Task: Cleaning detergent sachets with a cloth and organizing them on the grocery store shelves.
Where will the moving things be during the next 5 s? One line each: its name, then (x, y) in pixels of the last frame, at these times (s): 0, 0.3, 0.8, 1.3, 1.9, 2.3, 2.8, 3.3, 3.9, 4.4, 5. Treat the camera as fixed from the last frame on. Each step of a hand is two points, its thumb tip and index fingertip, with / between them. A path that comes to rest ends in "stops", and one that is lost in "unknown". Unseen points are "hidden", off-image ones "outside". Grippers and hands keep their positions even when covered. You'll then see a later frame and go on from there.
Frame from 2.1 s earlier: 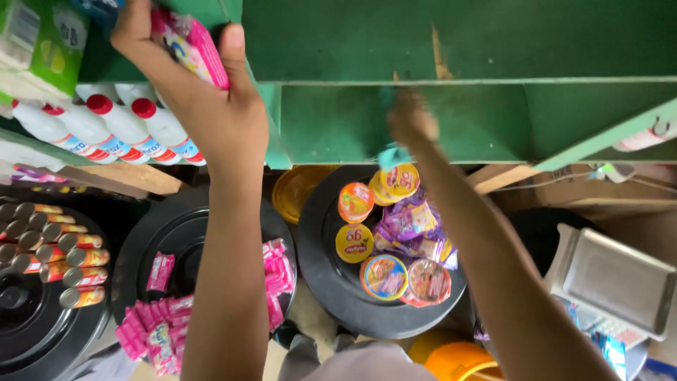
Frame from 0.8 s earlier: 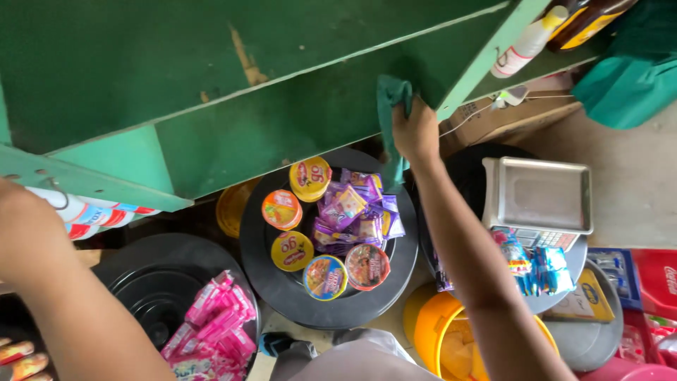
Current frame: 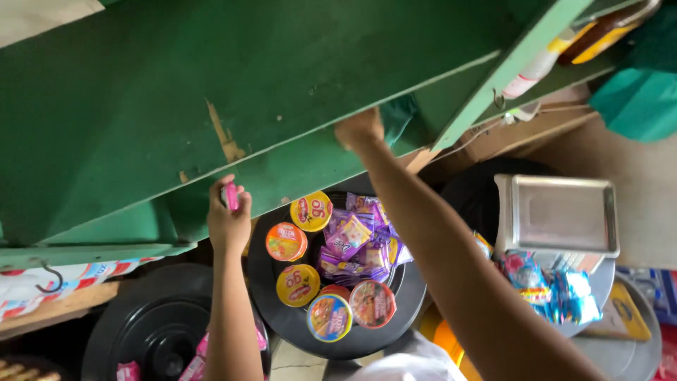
teal cleaning cloth: (398, 120) (406, 117) (407, 150) (392, 114) (404, 161) (385, 147) (404, 140) (361, 121) (142, 206) (194, 237) (345, 177)
pink Surf detergent sachet: (231, 196) (241, 195) (241, 187) (243, 193) (243, 186) (243, 185) (242, 184) (232, 189) (198, 300) (232, 359) (221, 367)
left hand: (243, 194)/(229, 183) (255, 198)/(241, 179) (254, 195)/(236, 177) (252, 199)/(235, 180) (253, 195)/(234, 177) (251, 195)/(234, 176) (251, 195)/(235, 175) (243, 198)/(224, 180) (215, 292)/(195, 279) (248, 357)/(236, 334) (242, 367)/(232, 342)
right hand: (333, 112)/(340, 90) (359, 93)/(362, 73) (403, 164)/(404, 146) (343, 93)/(349, 76) (399, 181)/(406, 156) (382, 173)/(373, 139) (390, 165)/(394, 130) (374, 111)/(385, 96) (141, 205)/(141, 196) (209, 266)/(193, 251) (364, 180)/(378, 156)

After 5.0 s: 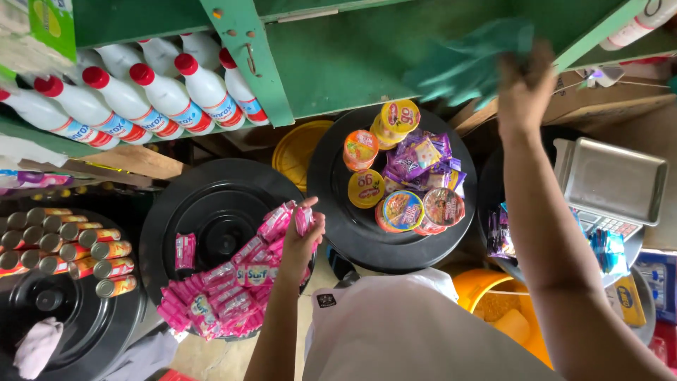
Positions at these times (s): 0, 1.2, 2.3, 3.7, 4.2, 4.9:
teal cleaning cloth: (471, 66) (512, 64) (488, 192) (356, 146) (287, 243) (270, 245)
pink Surf detergent sachet: (304, 220) (353, 256) (383, 195) (353, 89) (326, 98) (326, 98)
left hand: (322, 224)/(315, 204) (333, 242)/(354, 229) (387, 210)/(366, 179) (323, 142)/(326, 132) (244, 246)/(240, 229) (268, 264)/(260, 236)
right hand: (491, 69)/(513, 47) (488, 77)/(496, 68) (529, 164)/(510, 150) (363, 102)/(359, 98) (291, 228)/(280, 224) (272, 234)/(269, 221)

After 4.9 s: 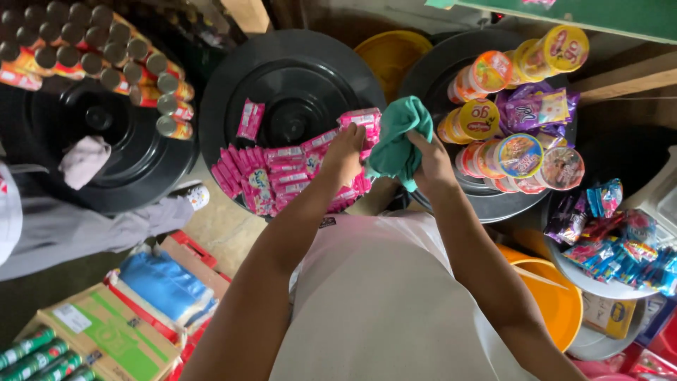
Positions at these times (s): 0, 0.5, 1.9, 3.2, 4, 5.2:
teal cleaning cloth: (400, 141) (420, 133) (466, 62) (450, 120) (462, 94) (455, 145)
pink Surf detergent sachet: (360, 121) (365, 118) (441, 100) (417, 70) hidden (412, 104)
left hand: (361, 163)/(365, 132) (378, 122)/(373, 105) (417, 85)/(455, 63) (418, 94)/(432, 68) (407, 87)/(431, 68) (383, 82)/(424, 87)
right hand: (412, 130)/(406, 116) (450, 112)/(429, 104) (477, 68)/(459, 54) (406, 178)/(409, 125) (434, 124)/(463, 78) (491, 95)/(460, 100)

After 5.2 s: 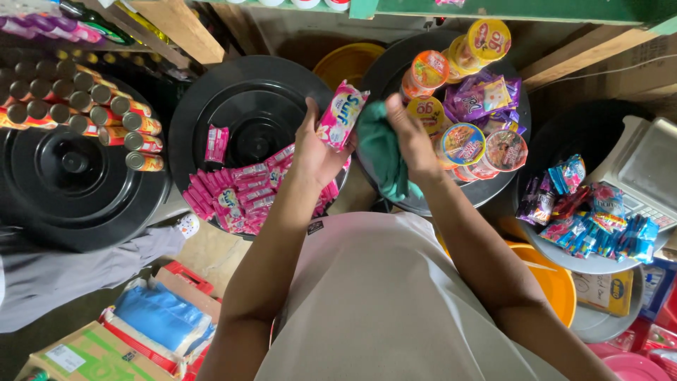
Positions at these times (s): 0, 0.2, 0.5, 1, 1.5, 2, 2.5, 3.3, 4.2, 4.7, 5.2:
teal cleaning cloth: (382, 148) (395, 171) (451, 140) (511, 67) (509, 40) (489, 44) (532, 79) (517, 98) (506, 111) (406, 117) (320, 123)
pink Surf detergent sachet: (450, 2) (450, 2) (450, 2) outside outside outside outside outside outside hidden hidden
pink Surf detergent sachet: (342, 115) (368, 115) (445, 76) outside outside outside outside outside outside hidden hidden
left hand: (309, 99)/(349, 99) (346, 101)/(366, 103) (422, 65)/(432, 53) (489, 23)/outside (458, 31)/outside (455, 11)/outside outside outside outside (321, 160)/(312, 141) (304, 197)/(293, 167)
right hand: (402, 98)/(378, 107) (384, 131)/(378, 130) (443, 104)/(449, 86) (512, 10)/outside outside (478, 9)/outside (527, 45)/(532, 27) (509, 72)/(509, 58) (502, 79)/(500, 63) (401, 88)/(389, 68) (329, 99)/(317, 95)

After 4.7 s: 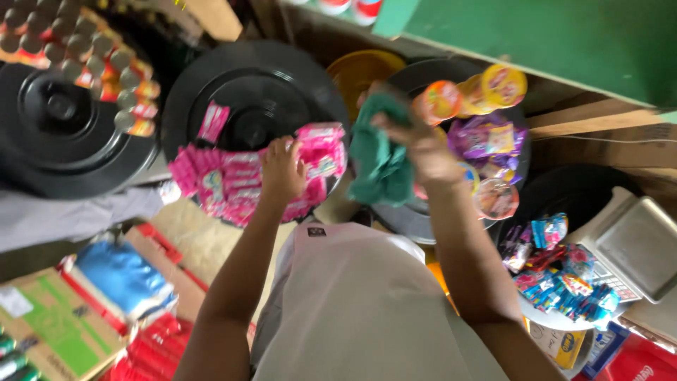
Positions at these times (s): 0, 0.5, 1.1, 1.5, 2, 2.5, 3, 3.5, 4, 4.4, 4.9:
teal cleaning cloth: (383, 148) (300, 131) (272, 124) (301, 100) (360, 85) (375, 92) (368, 122) (346, 134) (337, 108) (343, 85) (347, 90)
pink Surf detergent sachet: hidden (259, 150) hidden hidden hidden (360, 142) (339, 131) (335, 127) (332, 123) (330, 120) (325, 125)
left hand: (302, 163)/(298, 141) (277, 195)/(273, 164) (281, 129)/(305, 123) (297, 112)/(328, 103) (330, 112)/(357, 95) (353, 116)/(378, 100) (329, 92)/(351, 69) (347, 109)/(371, 87) (325, 104)/(354, 95) (321, 98)/(348, 86) (313, 96)/(344, 93)
right hand: (382, 120)/(377, 95) (313, 111)/(304, 103) (275, 163)/(278, 136) (314, 143)/(311, 115) (342, 133)/(352, 102) (363, 127)/(368, 100) (383, 153)/(391, 127) (324, 176)/(331, 151) (326, 138)/(330, 109) (328, 125)/(329, 102) (326, 125)/(329, 103)

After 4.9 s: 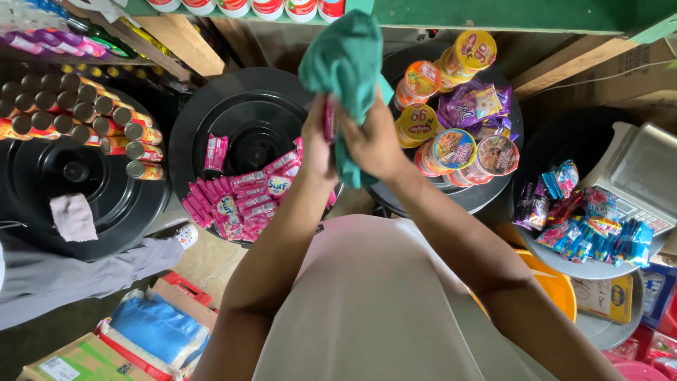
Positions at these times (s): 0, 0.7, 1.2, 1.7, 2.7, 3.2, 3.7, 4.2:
teal cleaning cloth: (345, 72) (418, 136) (469, 151) (457, 94) (445, 30) (416, 32) stops
pink Surf detergent sachet: (329, 119) (348, 115) (420, 108) (432, 22) outside outside outside outside
left hand: (313, 94)/(340, 85) (330, 94)/(358, 93) (413, 121)/(409, 95) (429, 40)/(428, 23) (424, 7)/outside (389, 105)/(385, 91) (348, 160)/(344, 149) (354, 170)/(352, 159)
right hand: (333, 108)/(332, 88) (404, 141)/(420, 135) (436, 119)/(437, 94) (444, 44)/(448, 32) outside outside outside (400, 0)/outside

